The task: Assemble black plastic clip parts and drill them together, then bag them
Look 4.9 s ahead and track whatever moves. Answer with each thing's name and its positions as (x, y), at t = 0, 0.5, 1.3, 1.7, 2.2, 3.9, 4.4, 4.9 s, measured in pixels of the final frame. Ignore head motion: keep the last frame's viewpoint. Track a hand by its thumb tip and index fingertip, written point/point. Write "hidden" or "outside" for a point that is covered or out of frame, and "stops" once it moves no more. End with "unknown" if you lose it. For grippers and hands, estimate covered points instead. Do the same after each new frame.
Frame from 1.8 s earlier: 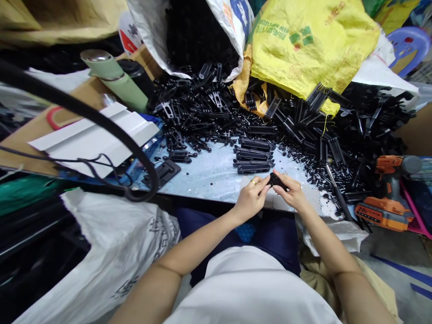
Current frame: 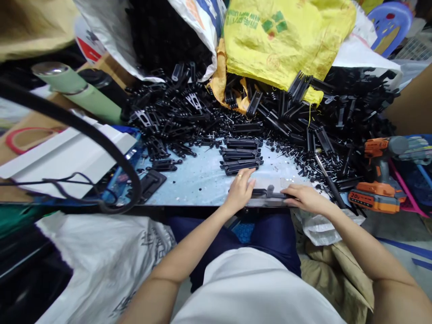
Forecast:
black plastic clip body: (257, 192) (242, 193) (260, 189) (260, 189) (258, 189) (267, 261) (243, 184) (219, 182)
long black plastic clip arm: (278, 193) (269, 199) (286, 195) (286, 195) (276, 195) (271, 279) hidden hidden
left hand: (257, 180)/(260, 173) (267, 207)/(262, 191) (275, 150)/(278, 151) (239, 178)/(240, 174) (243, 187)/(246, 182) unknown
right hand: (281, 201)/(278, 195) (272, 203)/(276, 198) (288, 174)/(287, 170) (285, 155)/(282, 152) (277, 187)/(274, 184) (271, 259)/(248, 233) (267, 149)/(263, 144) (251, 131)/(249, 126)

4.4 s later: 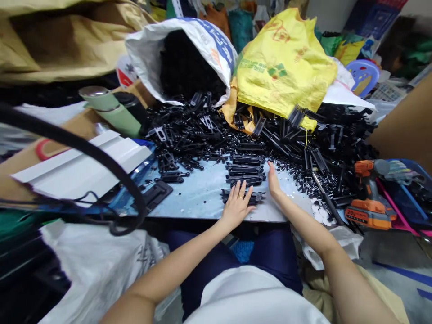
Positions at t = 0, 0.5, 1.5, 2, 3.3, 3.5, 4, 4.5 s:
black plastic clip body: (248, 197) (229, 193) (229, 193) (229, 193) hidden hidden hidden hidden
black plastic clip body: hidden hidden (280, 199) (270, 193) (265, 211) (266, 208) (260, 206) (252, 206)
small black plastic lever: hidden hidden (252, 207) (255, 194) hidden hidden hidden hidden
long black plastic clip arm: hidden hidden hidden hidden hidden hidden (333, 144) (279, 209)
left hand: (252, 203)/(251, 187) (225, 161)/(223, 151) (256, 211)/(252, 207) (255, 197)/(256, 193) (255, 213)/(265, 202) (255, 209)/(267, 205) (259, 208)/(263, 199) (269, 202)/(270, 202)
right hand: (269, 166)/(264, 162) (254, 150)/(253, 145) (283, 205)/(286, 192) (269, 196)/(264, 188) (312, 153)/(311, 147) (327, 145)/(333, 140) (327, 145)/(326, 146) (279, 217)/(277, 212)

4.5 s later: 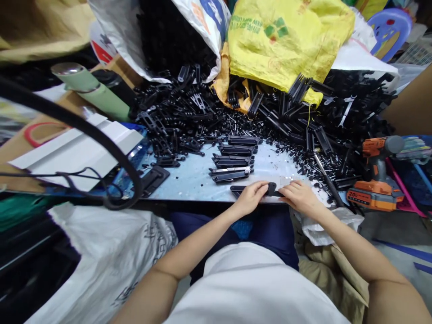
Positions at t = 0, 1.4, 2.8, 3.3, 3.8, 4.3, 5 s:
black plastic clip body: (248, 189) (243, 189) (259, 184) (258, 185) (265, 187) (258, 259) (233, 186)
long black plastic clip arm: (277, 192) (269, 196) (285, 193) (278, 193) (279, 193) (290, 272) hidden
left hand: (266, 185)/(269, 185) (266, 206)/(261, 187) (240, 174)/(241, 173) (243, 184)/(246, 179) (266, 193)/(267, 182) (248, 244)/(259, 245) (252, 180)/(243, 162)
right hand: (277, 200)/(276, 195) (268, 200)/(274, 196) (285, 167)/(284, 168) (276, 182)/(274, 183) (276, 194)/(279, 185) (288, 251)/(274, 246) (375, 165)/(381, 167)

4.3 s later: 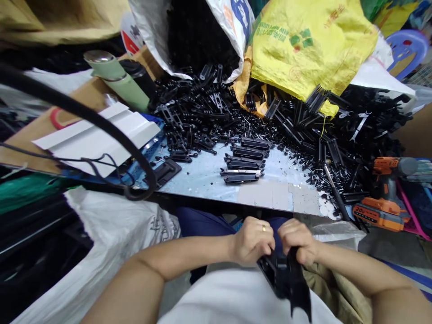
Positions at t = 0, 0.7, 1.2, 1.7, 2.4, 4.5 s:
orange cordless drill: (387, 193) (387, 193) (406, 194) (286, 119) (260, 114) (293, 130)
black plastic clip body: (271, 268) (242, 189) hidden hidden hidden hidden
left hand: (266, 253)/(270, 253) (261, 185)/(253, 165) (274, 160)/(263, 147) (279, 163)/(267, 146) (279, 163)/(267, 146) (256, 196)/(251, 172)
right hand: (303, 264)/(285, 256) (384, 185)/(390, 187) (377, 168)/(390, 172) (275, 131)/(277, 127) (255, 133)/(256, 131) (275, 143)/(280, 138)

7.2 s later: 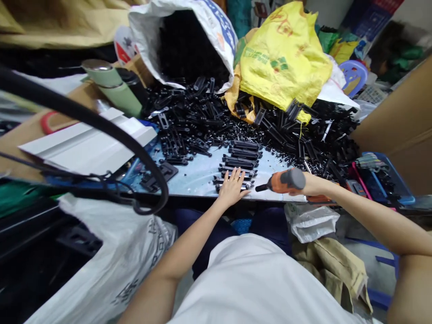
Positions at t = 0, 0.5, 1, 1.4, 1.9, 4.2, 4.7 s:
orange cordless drill: (298, 184) (357, 182) (337, 179) stops
white woven sack with grey print: (98, 252) (98, 252) (98, 252) (98, 252) (98, 252) (104, 240) (105, 241)
left hand: (249, 188)/(246, 173) (251, 187)/(247, 187) (249, 188)/(249, 186) (249, 188)/(248, 181) (233, 191)/(233, 193) outside unknown
right hand: (292, 195)/(284, 187) (333, 172)/(344, 175) (346, 162)/(363, 161) (256, 149)/(250, 144) (242, 162)/(240, 148) (112, 214)/(140, 209) (119, 189)/(151, 192)

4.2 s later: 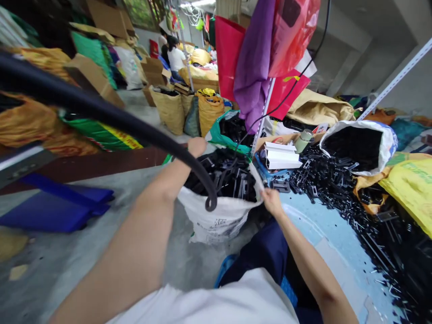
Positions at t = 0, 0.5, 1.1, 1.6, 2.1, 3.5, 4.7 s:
white woven sack with grey print: (219, 193) (218, 194) (206, 184) stops
small black plastic lever: hidden hidden hidden hidden (318, 259) (339, 256) hidden
black plastic clip body: hidden hidden hidden hidden (420, 256) (343, 261) (325, 272)
right hand: (258, 192)/(265, 201) (272, 186)/(274, 198) (314, 248)/(310, 259) (352, 307)/(342, 315) (412, 258)/(410, 248) (336, 260)/(337, 246) outside

